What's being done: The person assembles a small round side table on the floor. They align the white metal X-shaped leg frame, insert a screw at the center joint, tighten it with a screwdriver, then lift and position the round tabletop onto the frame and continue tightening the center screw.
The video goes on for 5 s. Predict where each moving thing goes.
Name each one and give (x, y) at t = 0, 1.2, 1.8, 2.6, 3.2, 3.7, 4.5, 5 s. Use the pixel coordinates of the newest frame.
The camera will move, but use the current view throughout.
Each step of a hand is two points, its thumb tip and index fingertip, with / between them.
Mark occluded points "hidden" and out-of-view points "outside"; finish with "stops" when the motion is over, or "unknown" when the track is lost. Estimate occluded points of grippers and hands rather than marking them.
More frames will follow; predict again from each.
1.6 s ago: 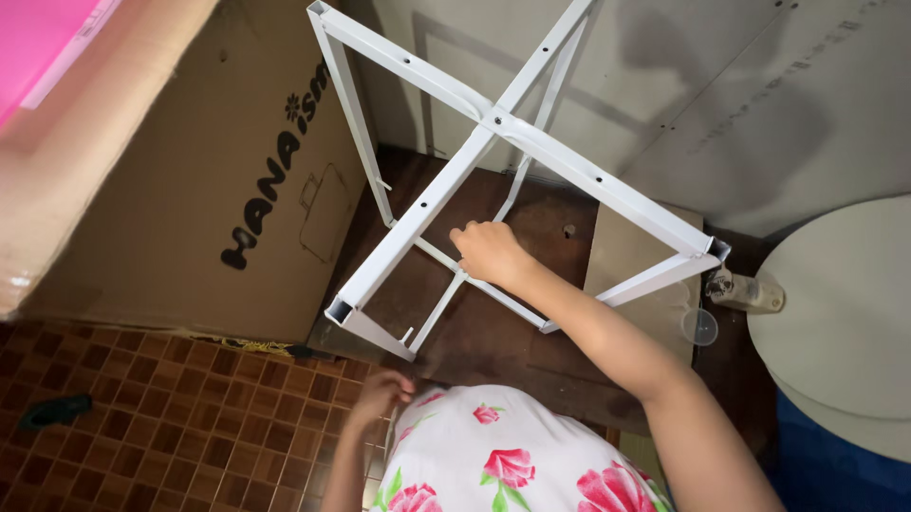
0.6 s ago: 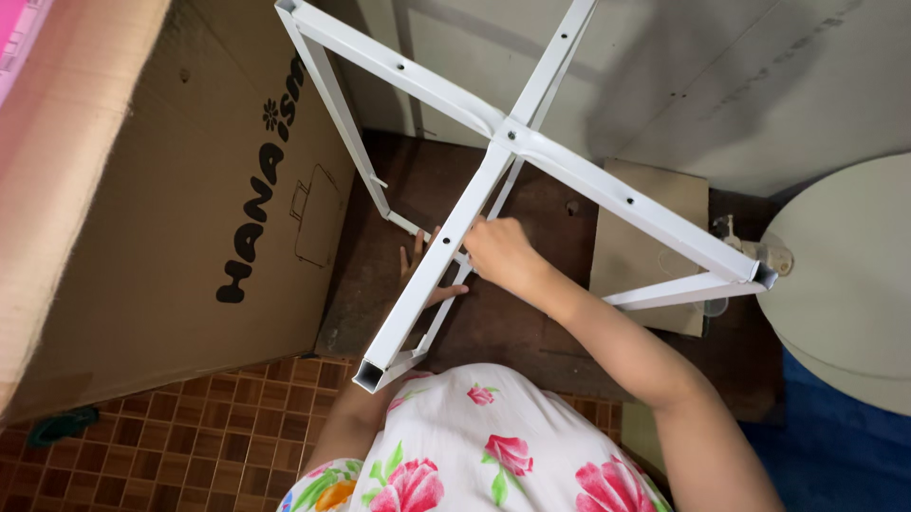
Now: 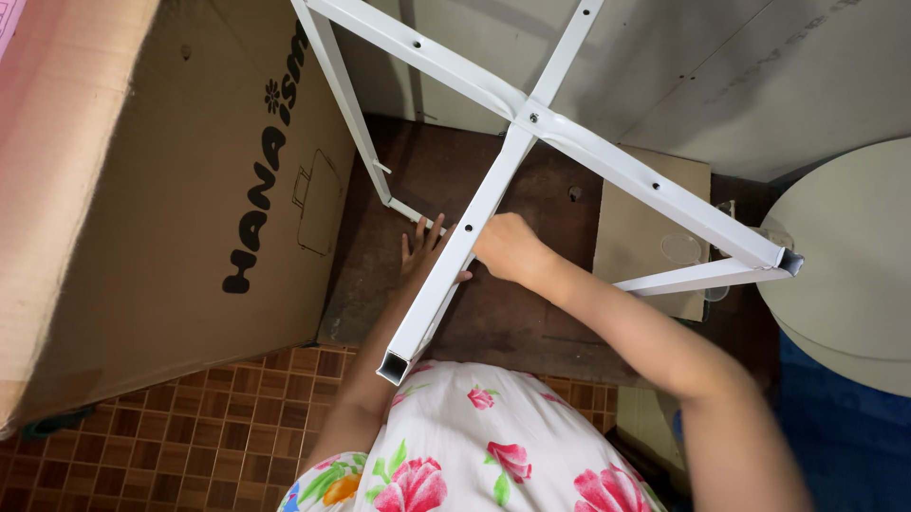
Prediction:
screwdriver with stars-and-stripes handle: hidden hidden hidden (482, 242) (491, 275) (546, 357) (720, 376) (695, 395)
left hand: (470, 281)/(454, 228) (465, 290)/(457, 238) (465, 283)/(454, 234) (464, 277)/(449, 233) (467, 274)/(466, 250) (473, 276)/(474, 246) (495, 375)/(500, 368) (686, 300)/(685, 302)
right hand: (490, 247)/(479, 241) (458, 251)/(452, 237) (499, 254)/(503, 255) (468, 232)/(474, 224) (496, 294)/(503, 286) (552, 369)/(547, 348) (710, 395)/(696, 375) (684, 415)/(679, 395)

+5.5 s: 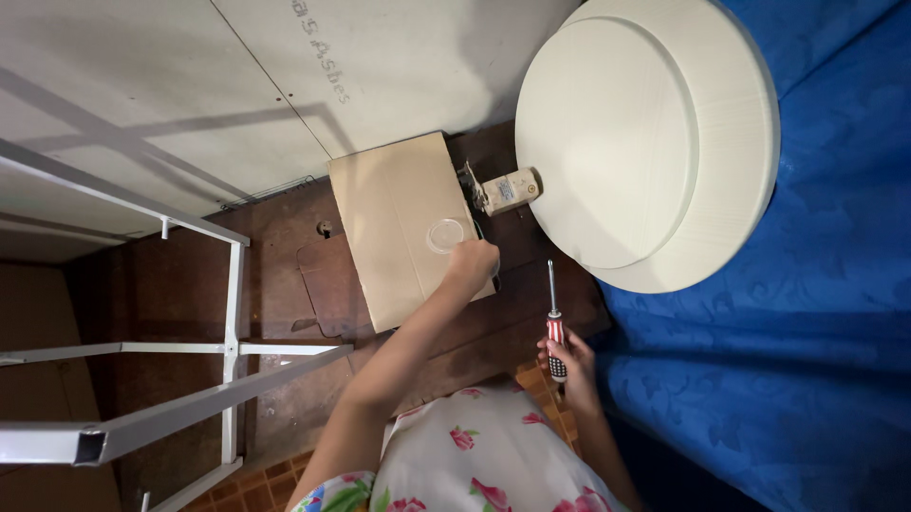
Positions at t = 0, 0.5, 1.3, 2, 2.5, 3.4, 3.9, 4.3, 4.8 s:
screwdriver with stars-and-stripes handle: (554, 324) (541, 316) (544, 300) (552, 298) (552, 298) hidden hidden hidden hidden
small clear plastic container with hinged lid: (454, 239) (504, 234) stops
small metal screw: hidden hidden (430, 328) (393, 378) (347, 398) outside outside outside outside
left hand: (479, 265)/(483, 265) (475, 246)/(472, 250) (420, 335)/(425, 326) (384, 379)/(389, 376) (343, 407)/(342, 397) outside outside outside outside
right hand: (551, 344)/(550, 327) (540, 336)/(537, 323) (542, 310)/(550, 292) (543, 216)/(542, 222) (541, 204)/(542, 210) (531, 210)/(536, 203) (377, 341)/(376, 346) (185, 338)/(172, 338) outside

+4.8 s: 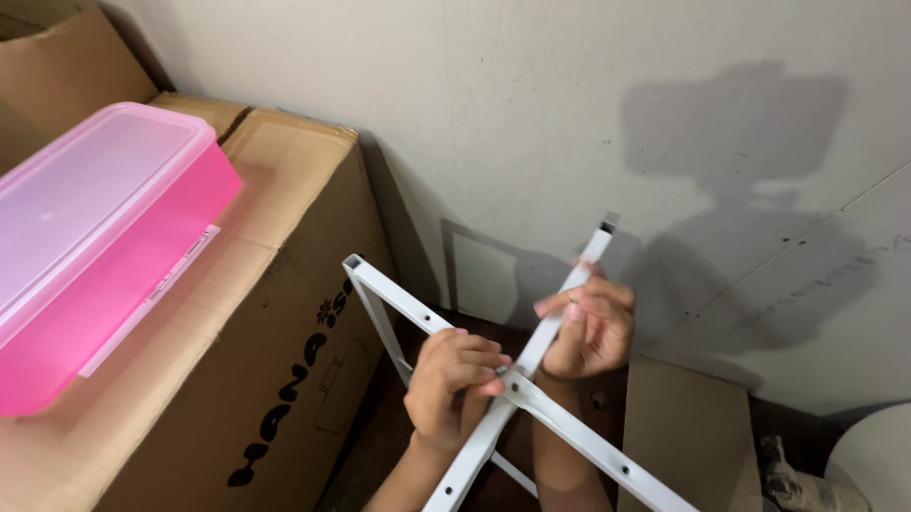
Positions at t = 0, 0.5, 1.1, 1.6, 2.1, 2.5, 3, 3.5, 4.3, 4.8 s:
small metal nut: (574, 300) (559, 300) (550, 298) (550, 296) (549, 298) (547, 300) (543, 284) stops
left hand: (510, 378)/(486, 370) (516, 374)/(488, 363) (522, 382)/(507, 362) (520, 381)/(531, 358) (510, 385)/(527, 362) (502, 388)/(526, 365) (487, 382)/(516, 374) (485, 380)/(516, 383) (496, 378)/(503, 372) (489, 374)/(499, 362)
right hand: (575, 299)/(583, 295) (559, 297)/(559, 306) (552, 297)/(554, 304) (552, 293)/(553, 301) (553, 300)/(564, 299) (550, 300)/(561, 301) (548, 282)/(554, 285) stops

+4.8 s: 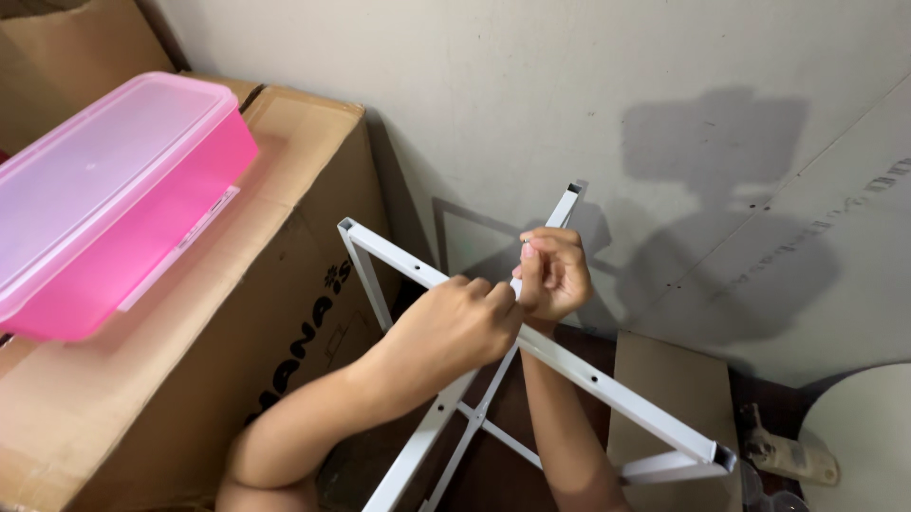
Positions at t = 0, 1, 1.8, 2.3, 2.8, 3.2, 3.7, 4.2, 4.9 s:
small metal nut: (527, 242) (538, 257) (533, 254) hidden hidden hidden hidden hidden hidden
left hand: (480, 321)/(488, 310) (487, 337)/(480, 320) (491, 322)/(501, 286) (445, 331)/(467, 315) (479, 346)/(480, 328) (495, 373)/(483, 319) (492, 378)/(478, 317) (493, 377)/(477, 320) (491, 381)/(479, 326)
right hand: (532, 243)/(534, 242) (541, 258)/(552, 259) (536, 257)/(547, 257) (589, 280)/(583, 276) (562, 302)/(564, 308) (512, 327)/(522, 290) (532, 304)/(514, 285) (506, 322)/(503, 318) (506, 321)/(502, 322)

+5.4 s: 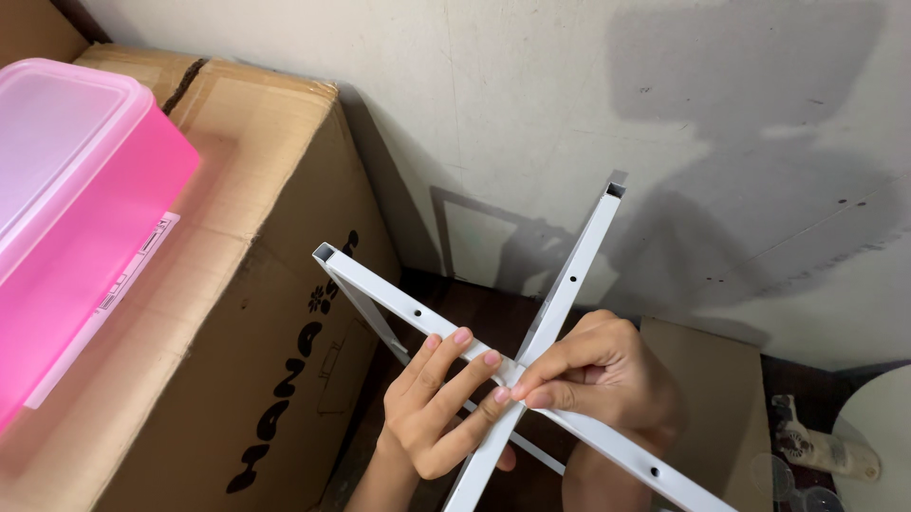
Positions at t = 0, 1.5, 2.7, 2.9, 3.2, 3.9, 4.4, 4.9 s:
white metal X-shaped leg frame: (518, 384) (518, 384) (518, 384) (518, 384) (518, 384) (518, 384) (546, 386) (562, 377)
left hand: (531, 459)/(501, 381) (535, 450)/(499, 378) (531, 457)/(502, 364) (529, 457)/(498, 365) (527, 461)/(497, 367) (534, 451)/(529, 370) (548, 455)/(531, 369) (565, 440)/(548, 356)
right hand: (529, 394)/(515, 390) (526, 379)/(524, 373) (527, 378)/(521, 366) (532, 372)/(517, 358) (585, 379)/(538, 376) (528, 486)/(504, 491) outside outside

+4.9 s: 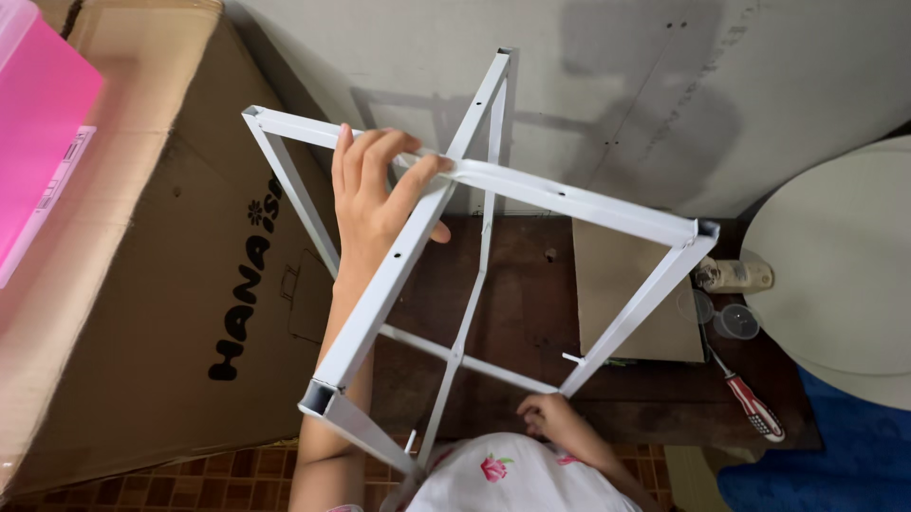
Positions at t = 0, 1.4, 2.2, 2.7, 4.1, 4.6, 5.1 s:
white metal X-shaped leg frame: (448, 168) (468, 167) (442, 172) (445, 170) (447, 170) stops
left hand: (469, 227)/(437, 161) (470, 215)/(456, 152) (431, 242)/(430, 166) (434, 240)/(434, 165) (463, 182)/(437, 162) (459, 182)/(441, 161) (454, 182)/(440, 160)
right hand: (526, 419)/(521, 415) (476, 208)/(488, 188) (441, 197)/(489, 196) (447, 199)/(482, 184) (457, 192)/(433, 195) (456, 200)/(449, 191) (452, 195)/(441, 190)

